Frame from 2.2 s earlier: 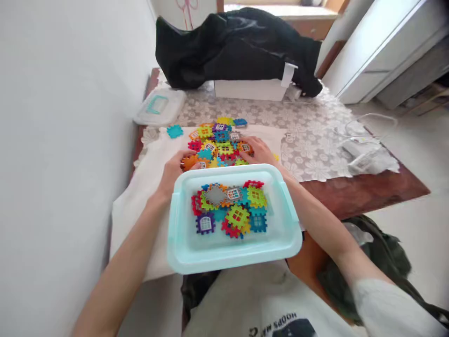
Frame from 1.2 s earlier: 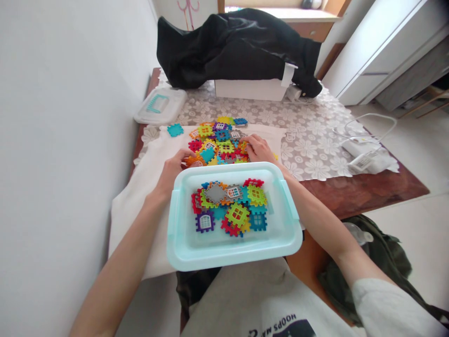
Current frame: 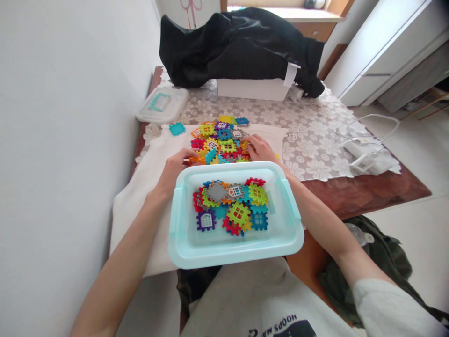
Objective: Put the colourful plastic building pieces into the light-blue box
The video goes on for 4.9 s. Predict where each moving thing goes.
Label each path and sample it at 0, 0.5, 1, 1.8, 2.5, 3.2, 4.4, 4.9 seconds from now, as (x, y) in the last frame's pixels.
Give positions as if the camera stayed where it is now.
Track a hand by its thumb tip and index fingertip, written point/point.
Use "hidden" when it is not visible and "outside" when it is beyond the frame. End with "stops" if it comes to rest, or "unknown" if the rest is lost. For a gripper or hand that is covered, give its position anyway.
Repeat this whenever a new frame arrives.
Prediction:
orange building tiles: (196, 159) (195, 158) (176, 147) (201, 184) (225, 214) stops
green and orange building tiles: (245, 148) (246, 147) (258, 133) (252, 176) (248, 194) stops
left hand: (203, 166)/(198, 159) (202, 165)/(196, 161) (178, 144)/(176, 147) (199, 187)/(201, 182) (198, 162)/(197, 155) (201, 161)/(189, 148) (204, 160)/(196, 160) (203, 160)/(200, 157)
right hand: (248, 147)/(239, 143) (248, 147)/(240, 142) (260, 129)/(258, 128) (261, 168)/(254, 166) (241, 155)/(240, 143) (239, 155)/(239, 151) (241, 157)/(236, 148) (244, 155)/(236, 149)

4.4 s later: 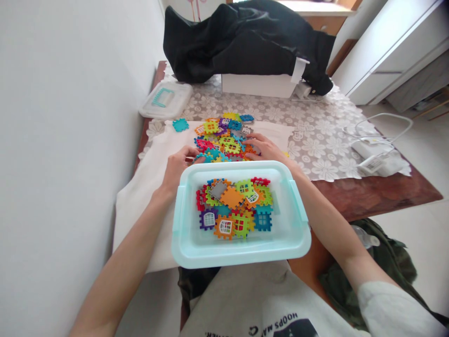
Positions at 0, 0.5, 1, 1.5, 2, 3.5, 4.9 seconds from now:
teal and yellow building tiles: hidden hidden (200, 159) (198, 158) (200, 158) (196, 152) (186, 145)
orange tile and blue triangle: hidden hidden (249, 149) (250, 147) (249, 147) (251, 146) (255, 192)
left hand: (208, 158)/(200, 157) (207, 157)/(204, 154) (207, 157)/(199, 156) (207, 157)/(197, 156) (207, 159)/(203, 154) (202, 153)/(194, 151) (192, 144)/(181, 144)
right hand: (245, 155)/(240, 146) (249, 153)/(240, 146) (249, 153)/(245, 151) (247, 152)/(243, 144) (243, 154)/(242, 139) (254, 142)/(251, 132) (254, 138)/(247, 139)

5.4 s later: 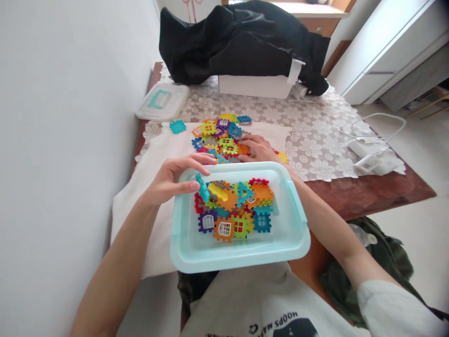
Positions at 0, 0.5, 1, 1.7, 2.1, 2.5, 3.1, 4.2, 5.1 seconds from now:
teal and yellow building tiles: (209, 189) (207, 213) stops
grey and orange building tiles: (243, 150) (241, 152) (247, 146) (255, 138) (257, 137) (263, 138) (254, 208) stops
red and yellow building tiles: hidden (199, 156) (195, 157) (193, 156) (192, 155) (187, 153) (160, 153) (170, 207) (222, 205)
left hand: (204, 185)/(205, 177) (201, 156)/(196, 147) (202, 160)/(195, 155) (200, 159)/(194, 158) (198, 156)/(193, 157) (189, 154)/(186, 145) (158, 136)/(156, 150) (102, 175)/(170, 206) (165, 123)/(195, 150)

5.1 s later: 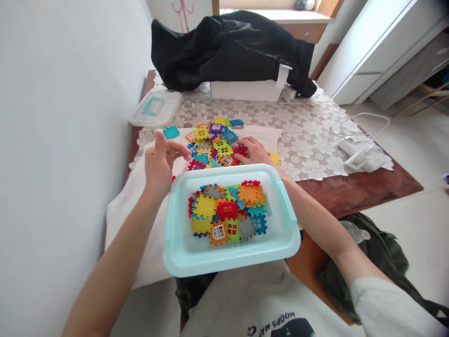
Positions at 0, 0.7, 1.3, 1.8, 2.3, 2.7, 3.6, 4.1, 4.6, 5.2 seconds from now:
yellow tile and red window tile: (196, 166) (190, 162) (187, 158) (193, 164) (188, 160) (190, 161) (191, 164) (188, 161) (174, 152) (175, 163)
red and grey building tiles: (239, 153) (236, 152) (236, 150) (236, 155) (237, 153) (237, 154) (237, 154) (239, 149) (244, 141) (256, 155)
left hand: (156, 131)/(188, 155) (200, 162)/(196, 157) (195, 160)/(193, 155) (201, 169)/(204, 162) (198, 162)/(195, 154) (200, 163)/(196, 154) (201, 166)/(200, 156) (198, 163)/(190, 159) (184, 151)/(174, 150) (178, 163)/(175, 166)
right hand: (235, 155)/(234, 143) (235, 156)/(234, 139) (237, 156)/(228, 140) (234, 157)/(228, 143) (234, 154)/(227, 147) (235, 155)/(229, 140) (235, 155)/(228, 142) (236, 151)/(233, 142) (246, 141)/(245, 137) (253, 152)/(250, 155)

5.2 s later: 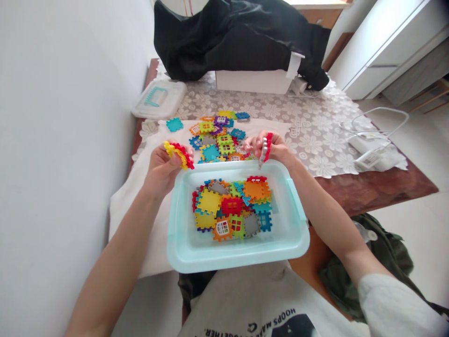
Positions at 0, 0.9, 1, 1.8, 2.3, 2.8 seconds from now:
yellow tile and red window tile: (179, 155) (191, 169) (191, 169) (193, 169) (191, 173) (193, 176)
red and grey building tiles: (265, 149) (265, 164) (264, 163) (262, 169) (247, 189) (247, 189)
left hand: (183, 155)/(179, 158) (197, 171)/(189, 172) (197, 171)/(190, 171) (203, 173)/(195, 170) (201, 180)/(202, 173) (195, 178)/(207, 166)
right hand: (262, 146)/(257, 149) (266, 162)/(263, 163) (265, 162)/(262, 163) (267, 162)/(259, 168) (267, 167)/(246, 169) (253, 167)/(242, 167)

